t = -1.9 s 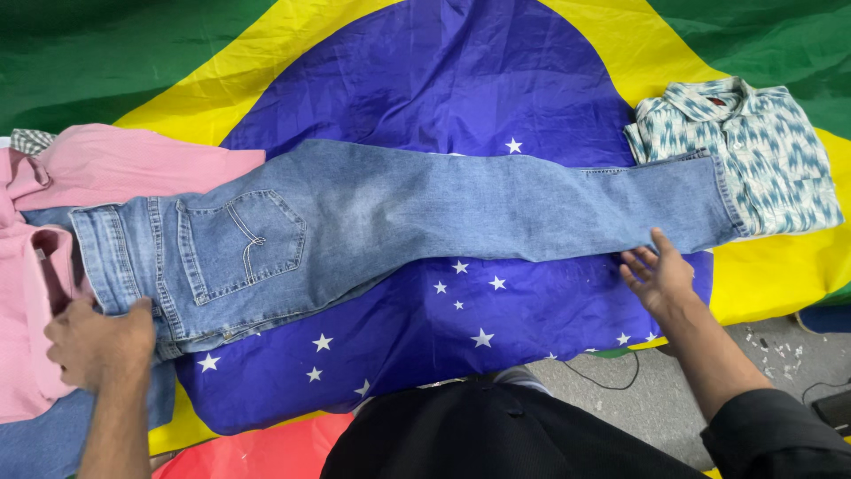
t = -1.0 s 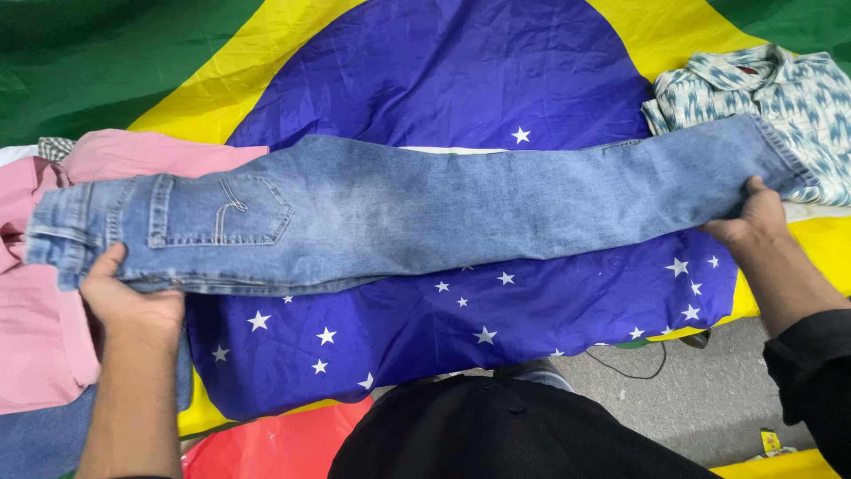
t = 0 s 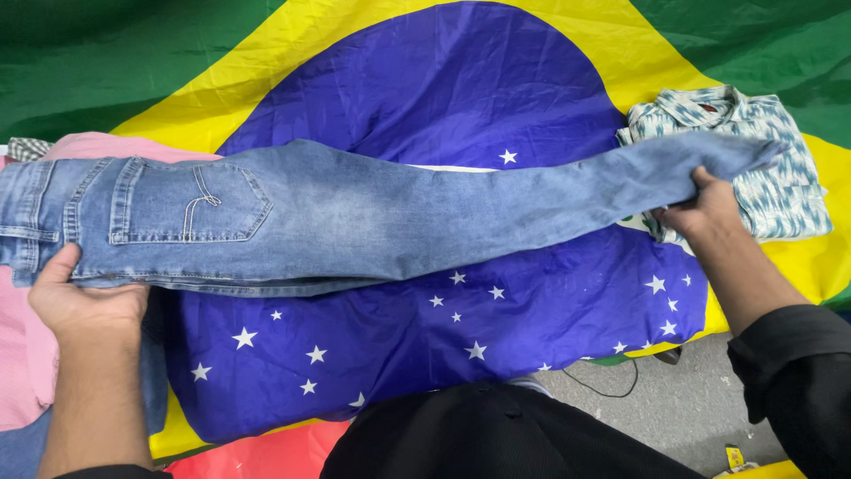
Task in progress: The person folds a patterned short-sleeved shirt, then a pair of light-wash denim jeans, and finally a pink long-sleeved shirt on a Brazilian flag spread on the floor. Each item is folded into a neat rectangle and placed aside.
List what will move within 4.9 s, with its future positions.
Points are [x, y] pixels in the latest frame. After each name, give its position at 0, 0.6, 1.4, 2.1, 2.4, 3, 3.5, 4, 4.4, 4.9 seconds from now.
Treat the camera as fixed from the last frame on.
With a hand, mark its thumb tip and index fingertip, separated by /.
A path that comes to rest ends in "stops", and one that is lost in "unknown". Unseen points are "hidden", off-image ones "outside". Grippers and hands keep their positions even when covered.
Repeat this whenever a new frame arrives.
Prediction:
light-wash denim jeans: [372, 217] [355, 227] [338, 235] [369, 227] [349, 234] [316, 239] [320, 245] [328, 241] [329, 233] [306, 251]
left hand: [71, 249]/[93, 220] [224, 319]/[197, 318] [603, 244]/[588, 210] [518, 169]/[532, 184] [487, 194]/[494, 203] [430, 215]/[424, 215] [497, 236]/[480, 202] [493, 234]/[476, 199] [491, 231]/[475, 195] [506, 233]/[481, 197]
right hand: [698, 168]/[675, 159] [713, 204]/[741, 196] [642, 189]/[642, 182] [545, 224]/[555, 184] [530, 218]/[519, 195] [501, 236]/[509, 196] [501, 225]/[509, 187] [501, 222]/[509, 184] [499, 219]/[508, 181] [550, 221]/[560, 202]

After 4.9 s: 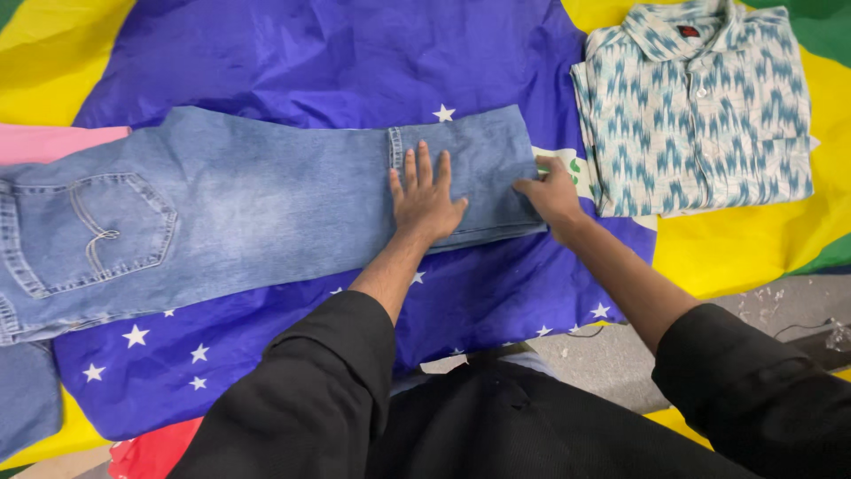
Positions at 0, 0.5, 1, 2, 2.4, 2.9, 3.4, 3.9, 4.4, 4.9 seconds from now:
light-wash denim jeans: [246, 206] [204, 218] [199, 210] [201, 233] [228, 221] [220, 217] [225, 202] [423, 180] [363, 202] [340, 202]
left hand: [468, 195]/[444, 154] [395, 146]/[396, 146] [312, 197]/[291, 180] [21, 222]/outside [89, 201]/[45, 196] [64, 197]/[3, 184] [22, 169]/[10, 166] [241, 165]/[229, 159] [399, 210]/[405, 199] [339, 205]/[347, 206]
right hand: [516, 184]/[530, 163] [385, 221]/[381, 190] [392, 253]/[406, 202] [394, 222]/[408, 209] [395, 225]/[412, 204] [410, 214]/[418, 202] [454, 187]/[457, 170] [618, 147]/[620, 123] [451, 165]/[462, 115] [425, 289]/[402, 221]

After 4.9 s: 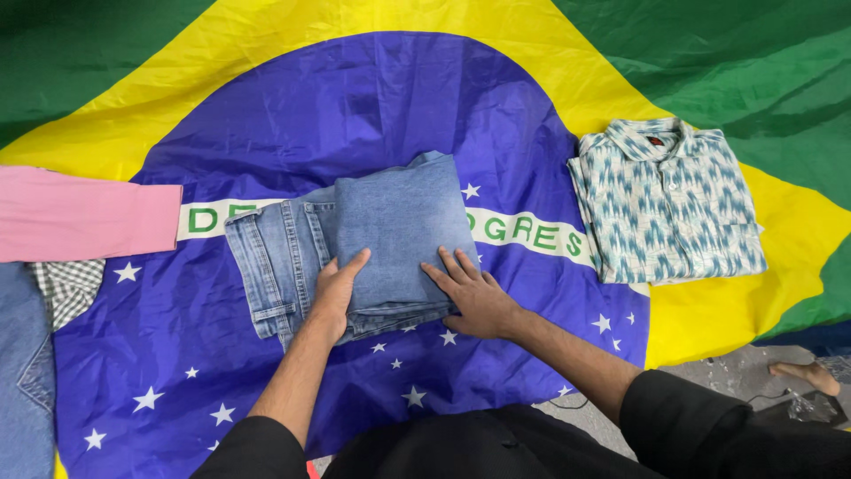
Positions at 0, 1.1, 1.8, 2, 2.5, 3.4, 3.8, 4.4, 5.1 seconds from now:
light-wash denim jeans: [366, 247] [333, 251] [332, 259] [333, 253] [398, 245] [389, 244] [388, 250] [389, 238] [396, 241]
left hand: [367, 250]/[366, 252] [281, 259]/[282, 256] [255, 284]/[249, 294] [251, 277]/[248, 292] [332, 266]/[312, 269] [368, 235]/[346, 198] [365, 238]/[342, 201] [371, 286]/[332, 252] [333, 258]/[329, 270]
right hand: [448, 325]/[425, 262] [410, 289]/[405, 242] [404, 249]/[419, 240] [401, 235]/[412, 234] [469, 242]/[482, 219] [398, 207]/[405, 168] [394, 211]/[401, 172] [414, 288]/[421, 243] [466, 229]/[481, 226]

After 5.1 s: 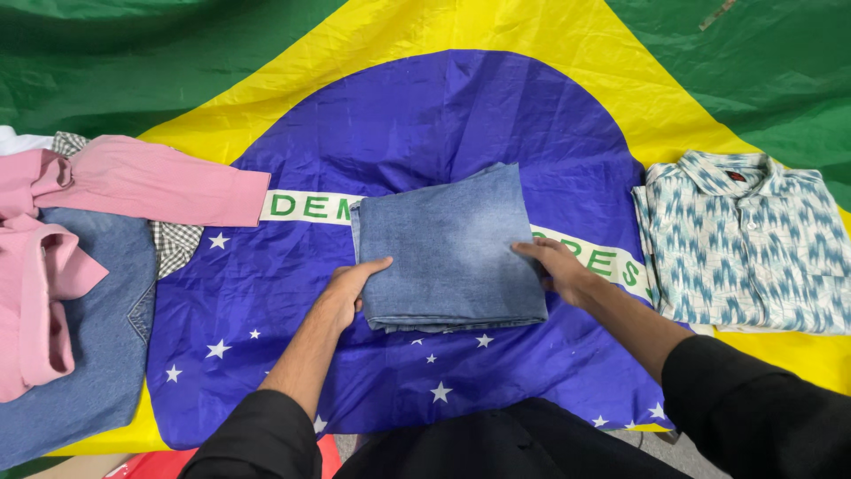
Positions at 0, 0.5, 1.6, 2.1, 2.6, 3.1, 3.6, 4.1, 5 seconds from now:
light-wash denim jeans: [447, 253] [483, 230] [470, 254] [461, 242] [533, 225] [721, 227] [737, 223] [733, 237] [733, 237]
left hand: [388, 263]/[383, 275] [411, 210]/[405, 214] [423, 276]/[417, 282] [417, 254]/[411, 259] [465, 204]/[460, 219] [649, 210]/[620, 192] [636, 284]/[609, 230] [599, 290]/[584, 245] [472, 287]/[472, 285]
right hand: [516, 247]/[531, 245] [554, 248]/[543, 248] [496, 222]/[504, 179] [483, 211]/[501, 195] [574, 203]/[562, 203] [774, 228]/[753, 233] [677, 243]/[703, 194] [653, 250]/[681, 206] [547, 259]/[554, 271]

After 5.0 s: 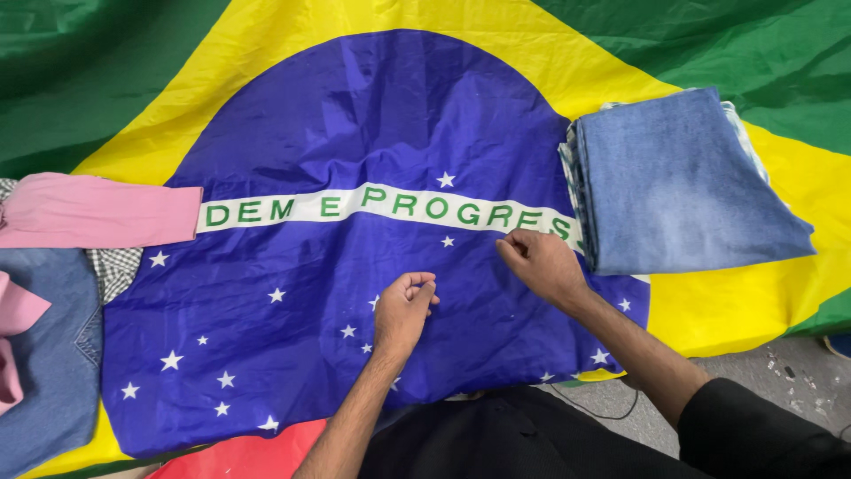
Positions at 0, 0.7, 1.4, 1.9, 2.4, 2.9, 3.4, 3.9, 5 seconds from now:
pink long-sleeved shirt: [73, 216] [73, 216] [68, 251] [205, 194] [372, 189] [352, 181] [355, 203] stops
left hand: [432, 284]/[434, 281] [186, 254]/[190, 253] [259, 208]/[285, 215] [370, 274]/[381, 264] [320, 267]/[284, 262] [264, 228]/[271, 230] [201, 230]/[223, 218] [212, 240]/[224, 239] [296, 215]/[256, 204]
right hand: [503, 246]/[513, 257] [383, 275]/[380, 268] [336, 206]/[321, 235] [409, 89]/[391, 86] [547, 181]/[553, 178] [538, 197]/[541, 205] [535, 154]/[525, 166] [484, 218]/[482, 228] [506, 197]/[498, 196]

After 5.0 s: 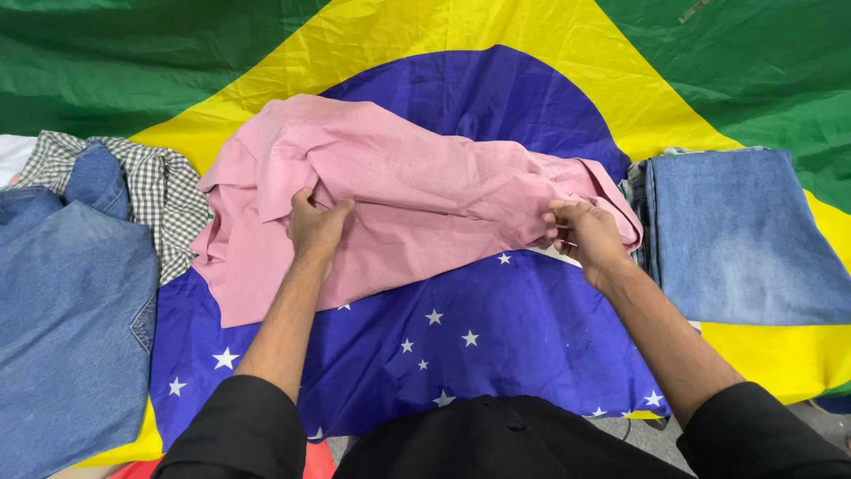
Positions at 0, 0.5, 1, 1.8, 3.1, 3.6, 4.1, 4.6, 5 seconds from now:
pink long-sleeved shirt: [392, 202] [395, 200] [395, 202] [394, 212] [389, 238] [405, 231] [409, 240] [402, 247] [425, 239]
left hand: [351, 204]/[308, 189] [345, 226]/[332, 224] [305, 229]/[289, 234] [257, 175]/[221, 162] [351, 199]/[350, 183] [350, 269]/[329, 233] [383, 270]/[371, 255] [467, 177]/[465, 173] [419, 285]/[422, 265]
right hand: [561, 208]/[553, 207] [521, 201]/[525, 166] [522, 218]/[536, 171] [506, 284]/[521, 237] [452, 321]/[452, 324] [505, 189]/[501, 197] [530, 270]/[535, 271] [488, 174]/[476, 174] [704, 146]/[698, 160]

